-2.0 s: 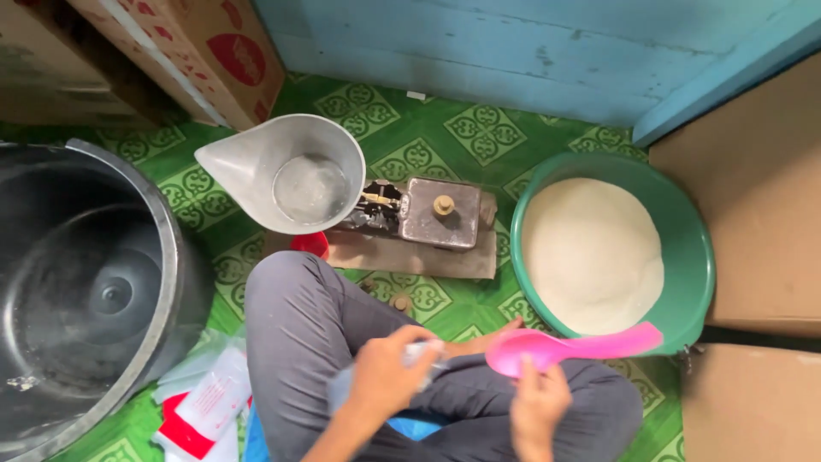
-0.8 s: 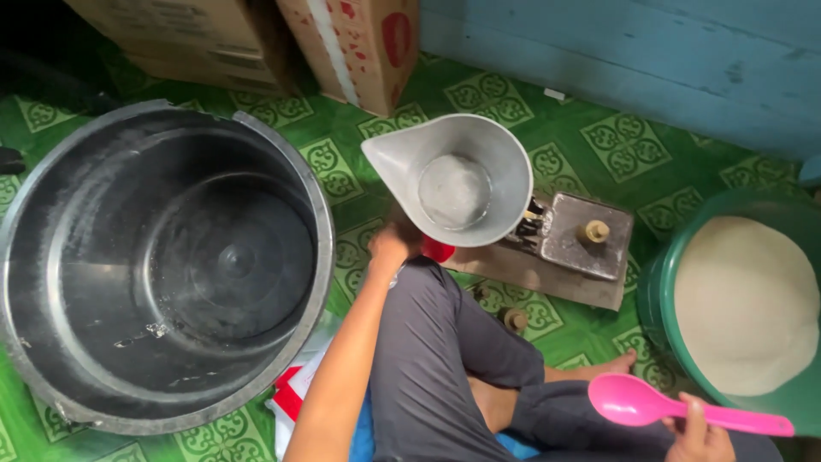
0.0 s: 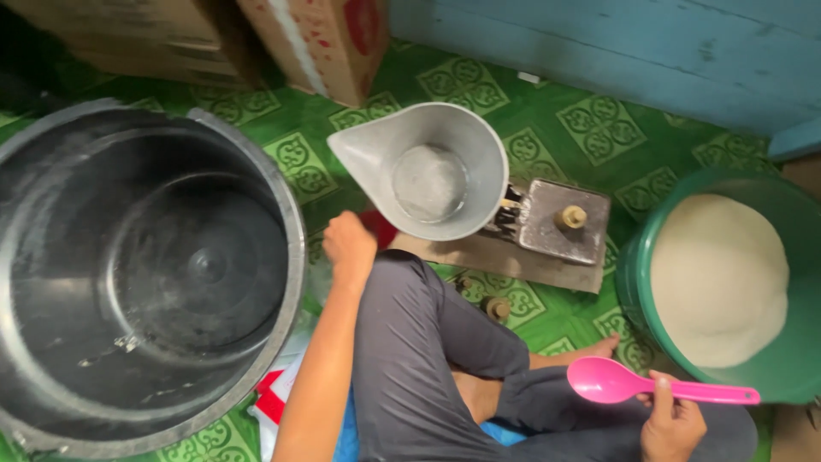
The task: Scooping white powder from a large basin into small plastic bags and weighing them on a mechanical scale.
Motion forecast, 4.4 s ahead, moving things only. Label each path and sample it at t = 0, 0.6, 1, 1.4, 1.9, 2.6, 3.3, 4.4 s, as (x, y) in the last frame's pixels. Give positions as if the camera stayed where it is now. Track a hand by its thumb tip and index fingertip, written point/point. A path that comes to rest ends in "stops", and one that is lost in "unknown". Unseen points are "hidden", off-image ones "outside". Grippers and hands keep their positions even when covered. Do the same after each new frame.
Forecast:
pink plastic spoon: (657, 386) (689, 396) (690, 392) (680, 382) (669, 381) (708, 363) (693, 350) (804, 343)
small clear plastic bag: (404, 303) (446, 336) (505, 359) (508, 348) (535, 367) (623, 375) (651, 367) (712, 330)
small red plastic cup: (377, 230) (453, 300) (553, 335) (541, 303) (529, 296) stops
left hand: (356, 235)/(354, 233) (448, 315)/(438, 310) (550, 326)/(539, 323) (547, 304)/(534, 304) (537, 330)/(536, 321) (604, 380)/(608, 356) (618, 382)/(650, 370) (688, 350)/(713, 311)
right hand: (662, 383)/(655, 377) (696, 394)/(686, 385) (701, 391)/(691, 380) (692, 382)/(678, 372) (687, 382)/(673, 371) (633, 383)/(689, 373) (665, 387)/(683, 371) (816, 362)/(805, 351)

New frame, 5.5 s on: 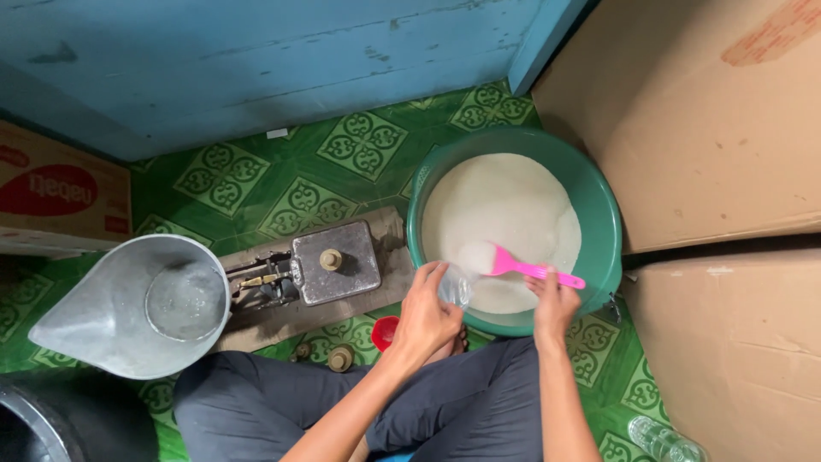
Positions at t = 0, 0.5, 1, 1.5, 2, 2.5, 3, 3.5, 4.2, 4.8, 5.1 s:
pink plastic spoon: (523, 268) (565, 273) (541, 278) (465, 317) (553, 301) (494, 269) (539, 279) (549, 283) (482, 312) (493, 270) (514, 269)
small clear plastic bag: (453, 287) (427, 282) (424, 283) (423, 286) (436, 303) (436, 299) (440, 291) (417, 288) (411, 285) (431, 297) (439, 292)
left hand: (449, 313)/(446, 268) (472, 296)/(463, 254) (470, 298)/(464, 254) (448, 312)/(442, 272) (435, 321)/(429, 278) (435, 325)/(433, 273) (452, 309)/(446, 261) (462, 302)/(453, 256) (449, 308)/(438, 264) (431, 319)/(424, 266) (440, 314)/(432, 262)
right hand: (554, 270)/(543, 266) (612, 277)/(595, 271) (581, 273)/(566, 268) (467, 316)/(470, 308) (594, 306)/(583, 293) (505, 275)/(504, 268) (576, 282)/(565, 277) (599, 285)/(584, 278) (493, 309)/(493, 299) (503, 270)/(503, 271) (542, 269)/(533, 267)

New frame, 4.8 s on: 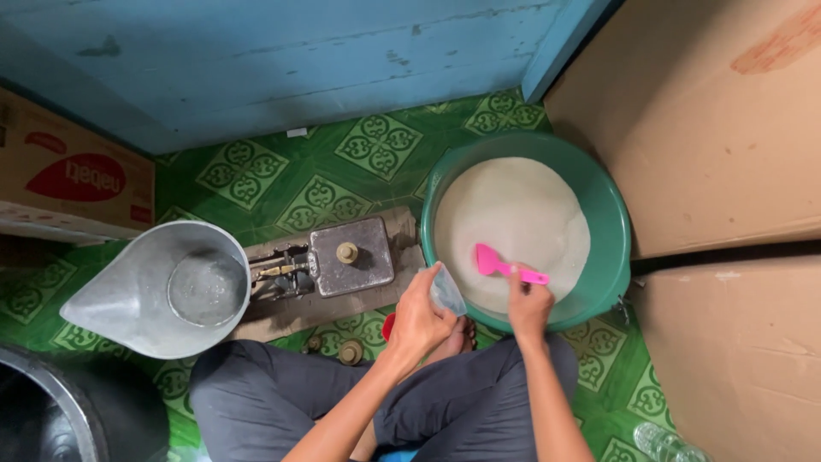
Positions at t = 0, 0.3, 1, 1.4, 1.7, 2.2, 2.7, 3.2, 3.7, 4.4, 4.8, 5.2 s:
pink plastic spoon: (507, 268) (527, 269) (552, 283) (501, 300) (531, 303) (528, 271) (522, 283) stops
small clear plastic bag: (445, 291) (453, 287) (434, 277) (429, 281) (449, 298) (389, 354) (122, 448) (12, 406) (94, 343) outside (54, 396) (128, 322)
left hand: (445, 313)/(440, 261) (454, 308)/(448, 258) (477, 300)/(467, 253) (465, 305)/(458, 260) (455, 315)/(449, 271) (380, 386)/(378, 320) outside/(112, 390) (2, 437)/outside (75, 371)/(90, 304) outside (39, 431)/(46, 347) (101, 364)/(121, 297)
right hand: (517, 269)/(516, 270) (555, 271)/(545, 269) (598, 287)/(585, 280) (507, 305)/(509, 299) (549, 309)/(545, 302) (533, 279)/(536, 279) (485, 315)/(503, 324) (278, 337)/(289, 313) (190, 337)/(204, 316) (156, 343)/(158, 325) (71, 377)/(81, 327) (152, 308)/(143, 289)

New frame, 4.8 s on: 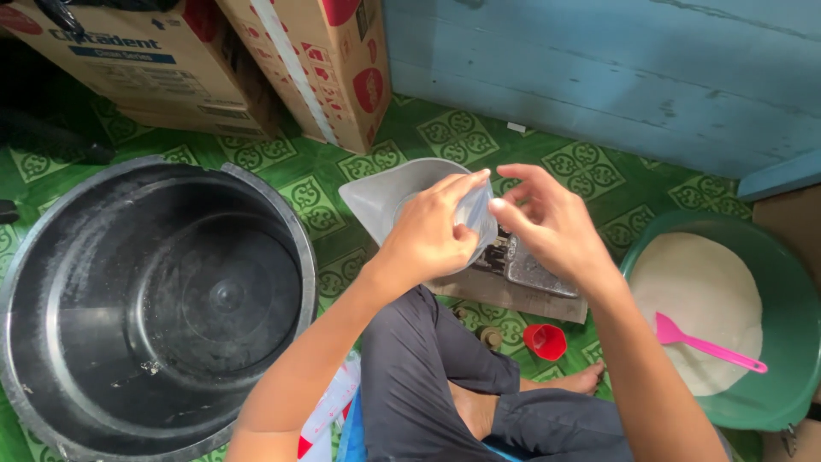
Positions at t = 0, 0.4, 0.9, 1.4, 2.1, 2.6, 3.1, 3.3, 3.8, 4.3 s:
small clear plastic bag: (476, 213) (480, 192) (493, 208) (493, 215) (463, 207) (482, 352) (462, 388) (456, 393) (456, 402) (482, 422)
left hand: (456, 231)/(488, 177) (458, 211)/(488, 171) (473, 227)/(497, 212) (475, 227)/(487, 197) (436, 216)/(465, 174) (412, 339)/(447, 332) (403, 392)/(425, 382) (406, 393)/(422, 381) (422, 391)/(429, 380) (448, 399)/(456, 391)
right hand: (498, 207)/(500, 176) (500, 191)/(494, 174) (516, 215)/(515, 193) (504, 218)/(510, 201) (485, 196)/(483, 173) (502, 345)/(491, 317) (521, 370)/(509, 349) (500, 381)/(492, 359) (488, 410)/(479, 384) (522, 444)/(516, 419)

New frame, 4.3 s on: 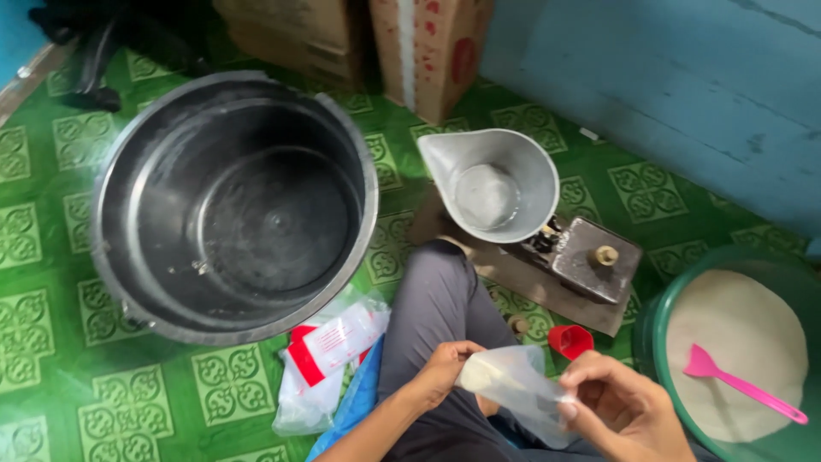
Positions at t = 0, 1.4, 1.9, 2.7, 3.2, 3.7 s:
small clear plastic bag: (517, 388) (615, 360) (622, 210) (584, 207) (594, 207) (599, 213)
left hand: (479, 363)/(489, 359) (560, 323)/(557, 323) (600, 188)/(614, 149) (559, 197)/(583, 191) (578, 217)/(598, 190) (582, 218)/(608, 191)
right hand: (566, 410)/(566, 386) (656, 374)/(672, 358) (645, 211)/(650, 193) (601, 209)/(605, 199) (603, 210)/(618, 200) (593, 227)/(606, 211)

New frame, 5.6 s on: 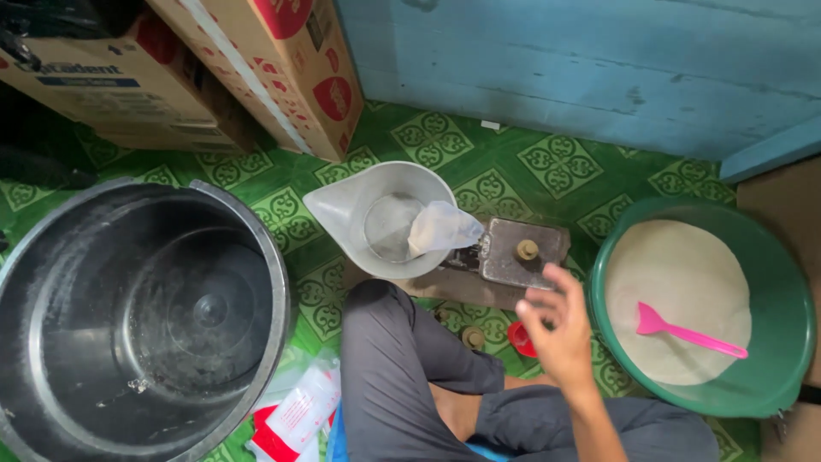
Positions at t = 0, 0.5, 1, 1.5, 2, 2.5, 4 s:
pink plastic spoon: (686, 334) (686, 334) (679, 330) (691, 331) (728, 344) (730, 331) (525, 235)
right hand: (521, 312)/(549, 270) (592, 378)/(610, 356) (699, 345)/(724, 330) (690, 336)/(693, 328) (763, 376)/(767, 366) (764, 371)/(767, 364) (576, 249)/(577, 231)

